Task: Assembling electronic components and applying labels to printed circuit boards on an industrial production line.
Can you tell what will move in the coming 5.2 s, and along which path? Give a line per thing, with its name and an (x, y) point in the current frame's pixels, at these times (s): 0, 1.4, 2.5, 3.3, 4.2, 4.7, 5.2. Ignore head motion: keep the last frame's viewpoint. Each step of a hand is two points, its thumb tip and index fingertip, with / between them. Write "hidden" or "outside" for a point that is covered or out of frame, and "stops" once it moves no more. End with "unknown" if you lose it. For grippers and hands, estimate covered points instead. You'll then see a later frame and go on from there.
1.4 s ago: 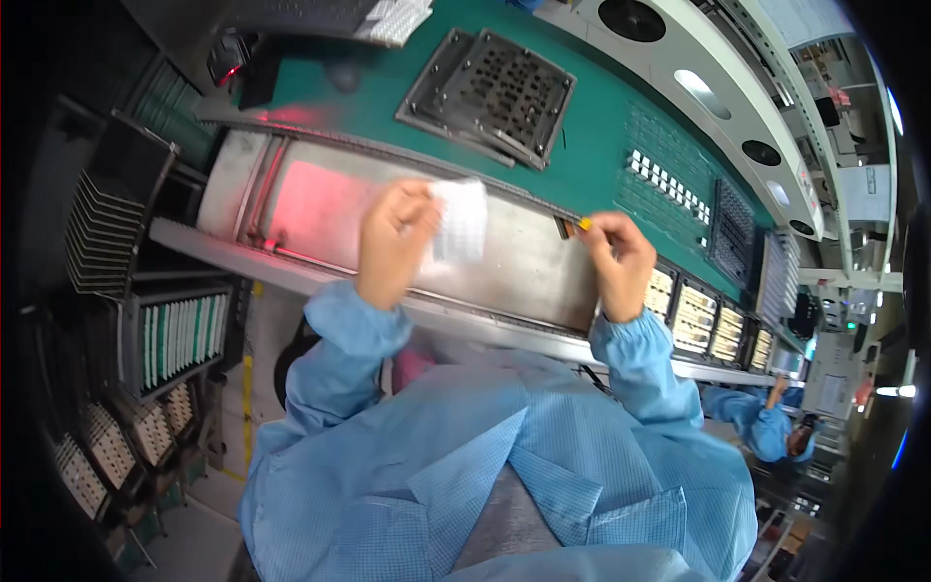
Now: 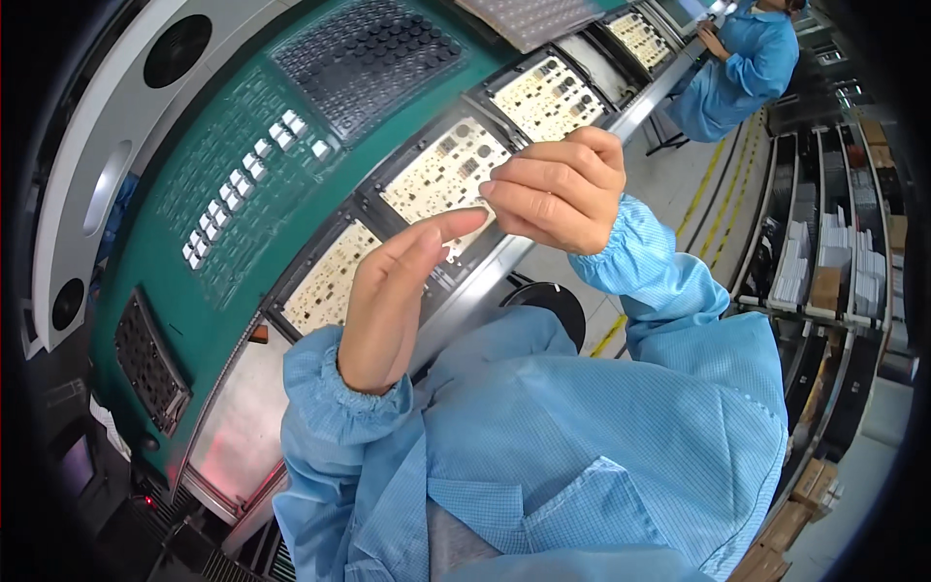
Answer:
small label sticker: hidden (711, 64) (674, 14) hidden (627, 6) hidden hidden
left hand: (425, 228)/(470, 215) (708, 68)/(707, 64) (672, 13)/(671, 14) (649, 2)/(649, 11) (632, 11)/(634, 19) unknown
right hand: (502, 186)/(494, 183) (717, 69)/(714, 64) (675, 15)/(674, 9) (652, 1)/outside (629, 5)/(628, 5) (623, 9)/(630, 8) (621, 13)/(628, 11)

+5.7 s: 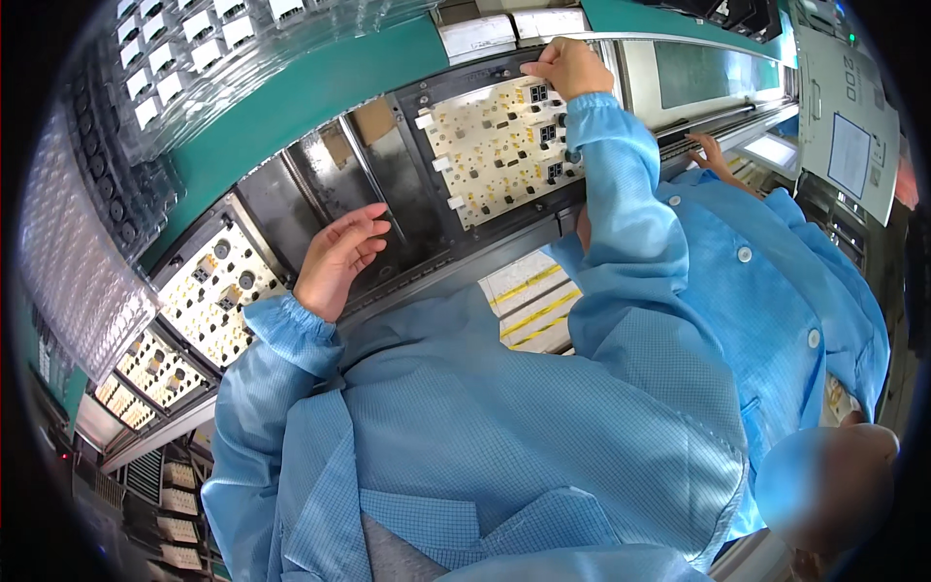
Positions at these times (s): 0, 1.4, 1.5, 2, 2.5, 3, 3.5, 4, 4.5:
black carrier with cream circuit board and round components: (218, 291) (218, 291) (218, 291) (218, 291) (218, 291) (218, 291) (223, 285) (263, 270) (211, 311)
black carrier with cream circuit board and round components: (159, 370) (159, 370) (159, 370) (159, 370) (159, 370) (159, 370) (159, 370) (163, 380) (165, 431)
black carrier with plain cream circuit board: (124, 403) (124, 403) (124, 403) (124, 403) (124, 403) (124, 403) (124, 403) (133, 422) (145, 470)
left hand: (361, 229)/(376, 215) (289, 431)/(292, 421) (288, 432)/(290, 421) (283, 429)/(285, 419) (267, 412)/(267, 399) (235, 391)/(238, 382) (169, 435)/(164, 429) (144, 434)/(131, 435) (143, 423)/(125, 429)
right hand: (522, 69)/(546, 71) (268, 346)/(275, 340) (268, 342)/(274, 337) (268, 342)/(274, 340) (266, 351)/(269, 344) (526, 223)/(529, 208) (294, 281)/(324, 255) (345, 256)/(381, 245) (296, 305)/(306, 303)

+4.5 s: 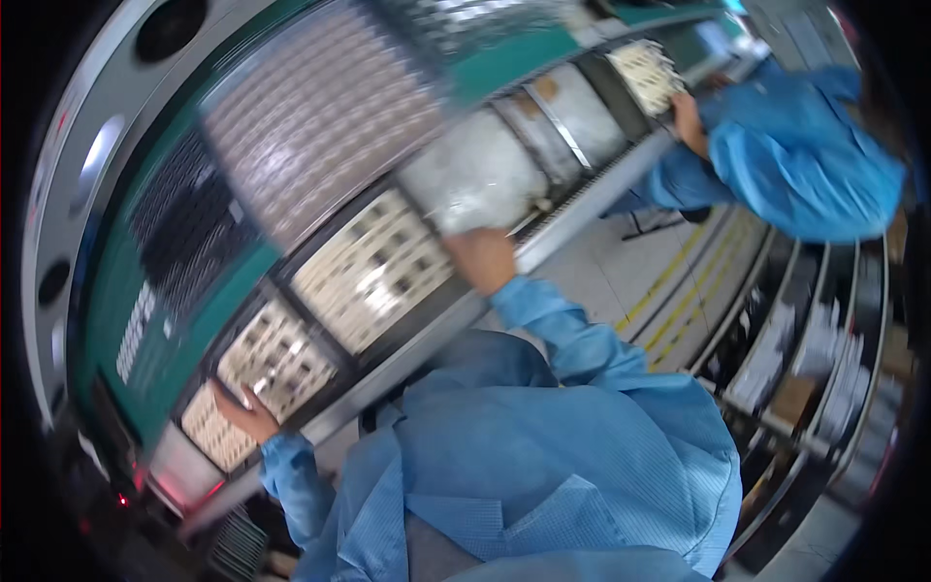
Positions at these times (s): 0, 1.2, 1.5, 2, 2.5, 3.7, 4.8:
black carrier with cream circuit board and round components: (372, 271) (376, 264) (379, 268) (381, 267) (387, 247) (392, 258) (450, 218)
black carrier with cream circuit board and round components: (275, 361) (420, 230) (420, 230) (420, 230) (420, 230) hidden (338, 321)
black carrier with plain cream circuit board: (215, 428) (367, 272) (367, 272) (367, 272) (367, 272) hidden (268, 398)
left hand: (242, 383)/(213, 380) (508, 224)/(486, 201) (511, 227)/(487, 204) (508, 230)/(491, 204) (516, 212)/(503, 189) (533, 196)/(517, 173) (450, 350)/(437, 330)
right hand: (473, 236)/(482, 239) (673, 36)/(665, 34) (673, 33)/(666, 33) (675, 33)/(667, 30) (679, 38)/(669, 30) (674, 42)/(666, 32) (542, 196)/(540, 202)

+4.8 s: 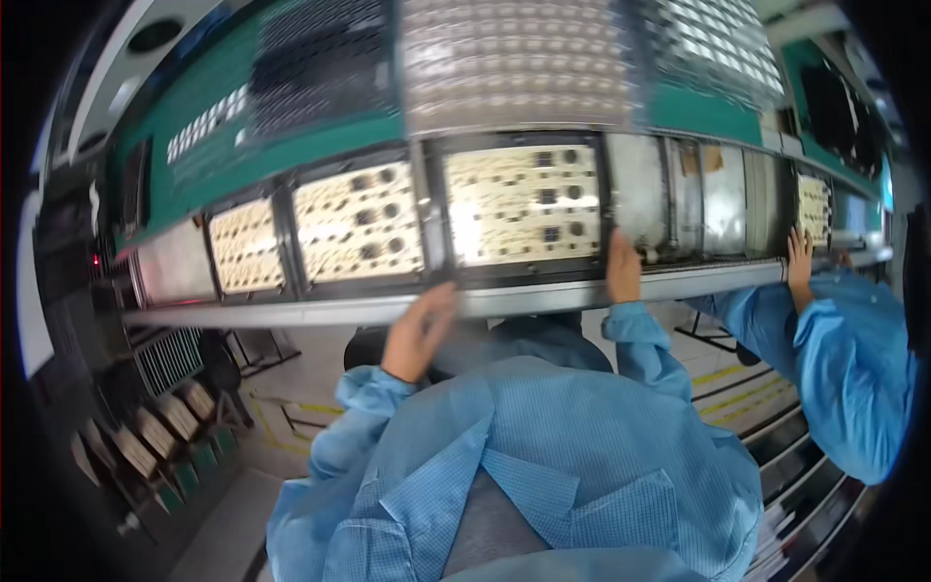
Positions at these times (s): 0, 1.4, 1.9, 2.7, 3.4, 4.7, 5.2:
black carrier with cream circuit board and round components: (522, 202) (316, 194) (345, 190) (341, 151) (356, 170) (290, 202) (260, 206)
black carrier with cream circuit board and round components: (358, 221) (223, 248) (223, 248) (223, 248) (223, 248) (193, 232) (194, 217)
black carrier with plain cream circuit board: (246, 247) (157, 275) (157, 275) hidden hidden (163, 244) (165, 220)
left hand: (444, 316)/(444, 290) (393, 242)/(398, 228) (408, 268)/(417, 248) (408, 236)/(419, 216) (435, 248)/(442, 226) (329, 261)/(329, 249) (375, 317)/(381, 313)
right hand: (615, 235)/(610, 240) (676, 260)/(674, 248) (501, 118)/(522, 115) unknown

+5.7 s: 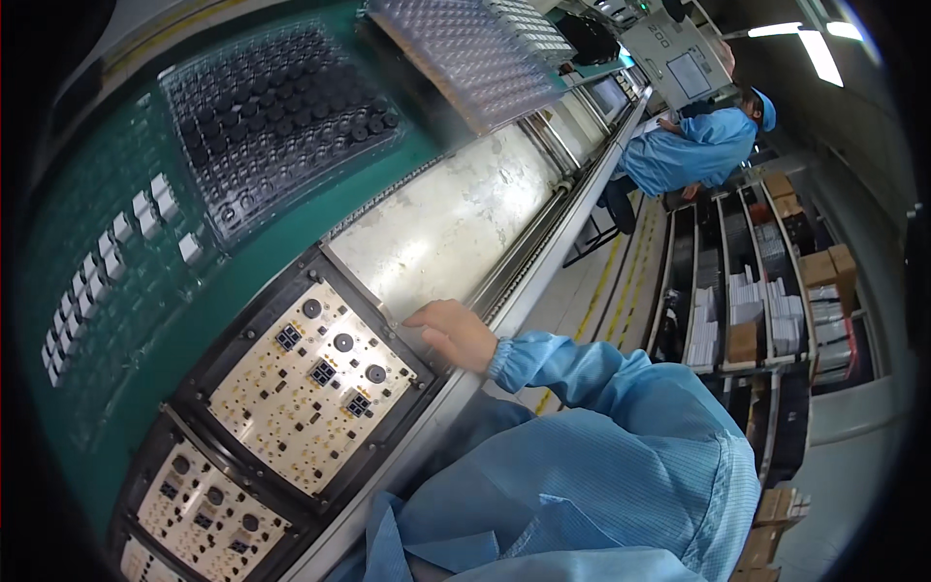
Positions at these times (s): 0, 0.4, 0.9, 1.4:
black carrier with cream circuit board and round components: (311, 386) (327, 375) (332, 361) (332, 361)
left hand: (440, 424)/(440, 417) (379, 442)/(377, 432) outside/(462, 573) (263, 523)/(247, 503)
right hand: (424, 332)/(412, 320) (440, 334)/(433, 320) (442, 298)/(424, 285) (235, 135)/(225, 126)

